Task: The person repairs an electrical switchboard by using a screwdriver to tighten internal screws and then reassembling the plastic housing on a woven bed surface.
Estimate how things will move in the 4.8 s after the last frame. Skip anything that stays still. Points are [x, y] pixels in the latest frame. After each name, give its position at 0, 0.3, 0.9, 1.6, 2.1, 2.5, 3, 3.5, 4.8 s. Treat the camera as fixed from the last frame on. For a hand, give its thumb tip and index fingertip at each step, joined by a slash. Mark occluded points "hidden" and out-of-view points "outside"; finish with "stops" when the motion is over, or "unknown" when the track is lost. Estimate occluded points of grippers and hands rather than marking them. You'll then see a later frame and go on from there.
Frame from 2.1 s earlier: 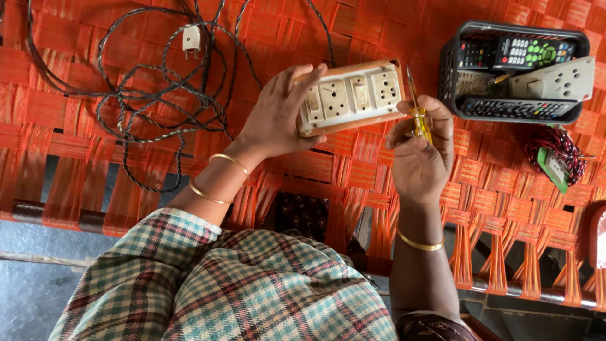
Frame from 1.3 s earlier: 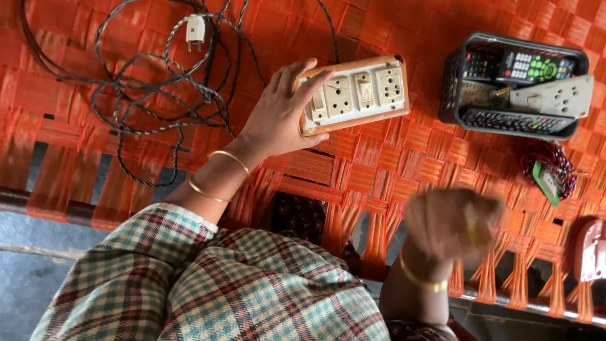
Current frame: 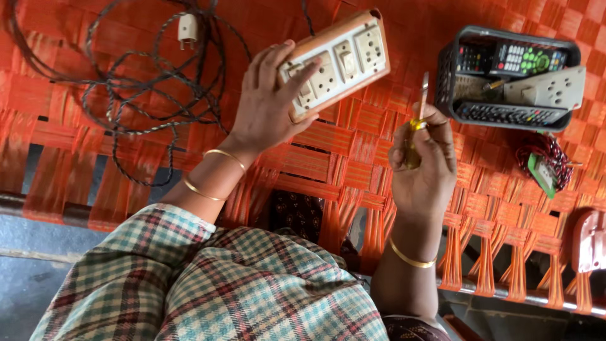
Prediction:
yellow-handled screwdriver: [418, 121] [388, 117] [366, 123] [362, 121] [362, 119] [355, 116] [361, 118] [358, 123] [362, 117]
left hand: [314, 116]/[315, 64] [317, 111]/[317, 94] [315, 113]/[321, 103] [317, 111]/[323, 102] [320, 114]/[325, 106] [322, 112]/[322, 106] [320, 107]/[321, 104] [317, 107]/[323, 101] [319, 107]/[324, 99]
right hand: [423, 128]/[426, 109] [381, 127]/[392, 106] [368, 130]/[372, 116] [367, 126]/[369, 114] [365, 126]/[367, 113] [362, 120]/[367, 116] [363, 123]/[370, 118] [360, 124]/[367, 122] [362, 127]/[382, 115]

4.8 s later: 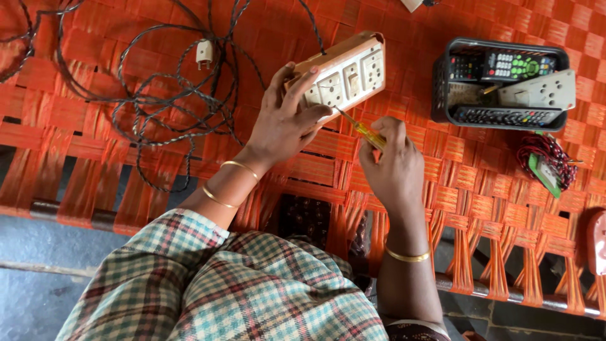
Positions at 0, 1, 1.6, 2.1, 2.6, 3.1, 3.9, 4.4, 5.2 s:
white switchboard in orange-brown housing: [339, 79] [339, 74] [339, 78] [339, 75] [337, 73] [334, 73] [335, 73] [347, 109] [354, 116]
yellow-handled screwdriver: [360, 128] [364, 122] [361, 126] [364, 122] [361, 122] [355, 123] [357, 120] [363, 132] [372, 130]
left hand: [320, 121]/[325, 113] [317, 123]/[324, 112] [318, 124]/[325, 113] [317, 122]/[325, 114] [315, 121]/[323, 112] [315, 120]/[320, 110] [314, 121]/[322, 110] [327, 143]/[331, 120] [326, 152]/[341, 98]
right hand: [361, 136]/[379, 125] [368, 129]/[380, 122] [363, 135]/[376, 129] [367, 129]/[382, 128] [361, 129]/[374, 128] [357, 133]/[368, 125] [361, 128]/[373, 122] [365, 138]/[375, 129] [375, 127]/[379, 125]

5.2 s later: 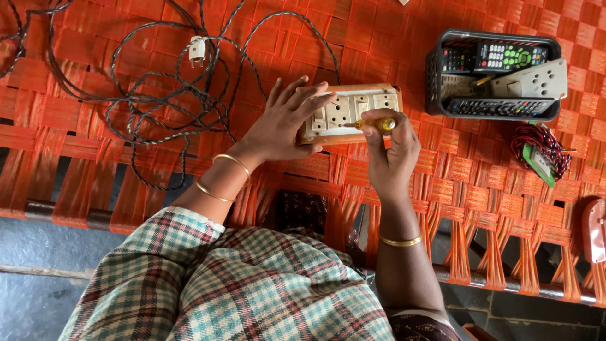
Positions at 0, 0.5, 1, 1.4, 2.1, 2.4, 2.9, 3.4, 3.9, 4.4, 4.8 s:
yellow-handled screwdriver: [365, 124] [365, 119] hidden hidden hidden hidden hidden hidden hidden [356, 107] [350, 106]
left hand: [322, 149]/[335, 96] [330, 124]/[332, 75] [379, 121]/[346, 104] [365, 118]/[359, 102] [360, 117]/[338, 111] [364, 121]/[352, 102] [369, 126]/[378, 108] [363, 127]/[368, 118] [362, 122]/[353, 109] [365, 114]/[376, 100] [360, 116]/[360, 106]
right hand: [368, 122]/[372, 119] [361, 122]/[364, 103] [350, 125]/[355, 123] [344, 127]/[344, 122] [341, 127]/[347, 125] [340, 126]/[344, 123] [345, 127]/[347, 122] [349, 129]/[353, 107] [347, 126]/[352, 112] [344, 121]/[348, 116] [343, 120]/[349, 110]

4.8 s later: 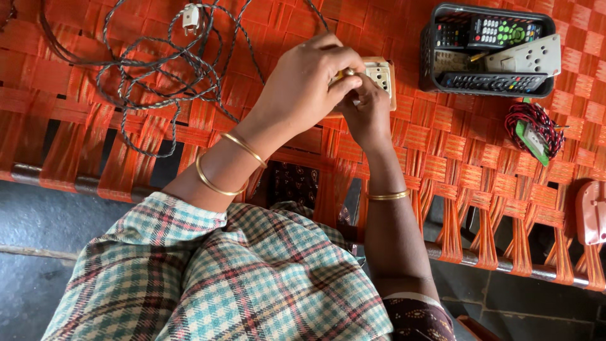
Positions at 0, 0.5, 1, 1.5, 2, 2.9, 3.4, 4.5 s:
left hand: [355, 79]/[355, 69] [358, 80]/[359, 66] [356, 77]/[362, 62] [366, 75]/[377, 36] [381, 92]/[393, 57] [377, 92]/[393, 89] [410, 64]/[400, 27] [417, 110]/[410, 63]
right hand: [338, 93]/[343, 83] [336, 94]/[338, 85] [333, 97]/[335, 91] [333, 101]/[335, 85] [346, 86]/[351, 67] [347, 96]/[342, 90] [334, 105]/[333, 91] [341, 99]/[341, 84]

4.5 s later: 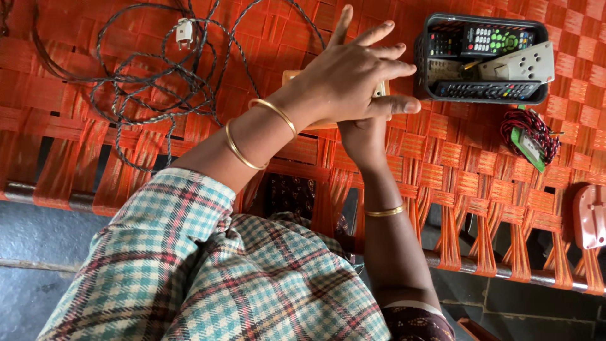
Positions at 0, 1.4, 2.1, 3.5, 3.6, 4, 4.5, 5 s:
left hand: [412, 116]/[404, 70] [402, 110]/[386, 47] [402, 118]/[388, 53] [373, 68]/[370, 55] [370, 67]/[370, 52] [364, 79]/[390, 33] [372, 77]/[380, 46] [389, 83]/[383, 38]
right hand: [337, 105]/[338, 91] [340, 110]/[335, 100] [340, 108]/[340, 95] [336, 98]/[342, 89] [334, 97]/[342, 81] [337, 106]/[343, 82] [333, 98]/[343, 79] [334, 104]/[334, 99]

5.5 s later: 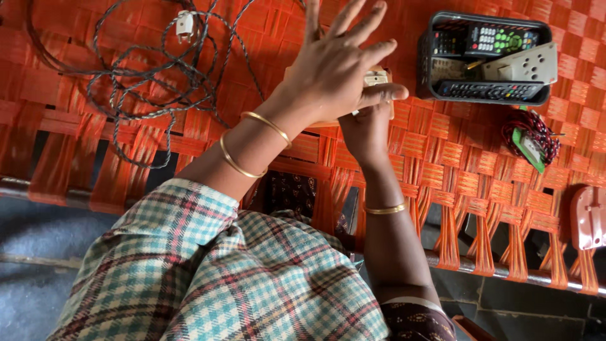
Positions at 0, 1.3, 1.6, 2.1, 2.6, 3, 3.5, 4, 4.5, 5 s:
left hand: [404, 97]/[387, 43] [407, 111]/[391, 50] [407, 109]/[391, 51] [407, 102]/[391, 48] [400, 92]/[384, 46] [391, 98]/[380, 46] [389, 74]/[386, 46] [384, 84]/[389, 56] [370, 61]/[369, 44] [357, 62]/[373, 28]
right hand: [339, 102]/[340, 89] [332, 95]/[343, 70] [339, 99]/[343, 83] [339, 101]/[339, 95] [341, 100]/[341, 91] [338, 102]/[343, 83] [328, 104]/[335, 79] [328, 100]/[336, 76] [332, 100]/[339, 81] [329, 100]/[343, 83]

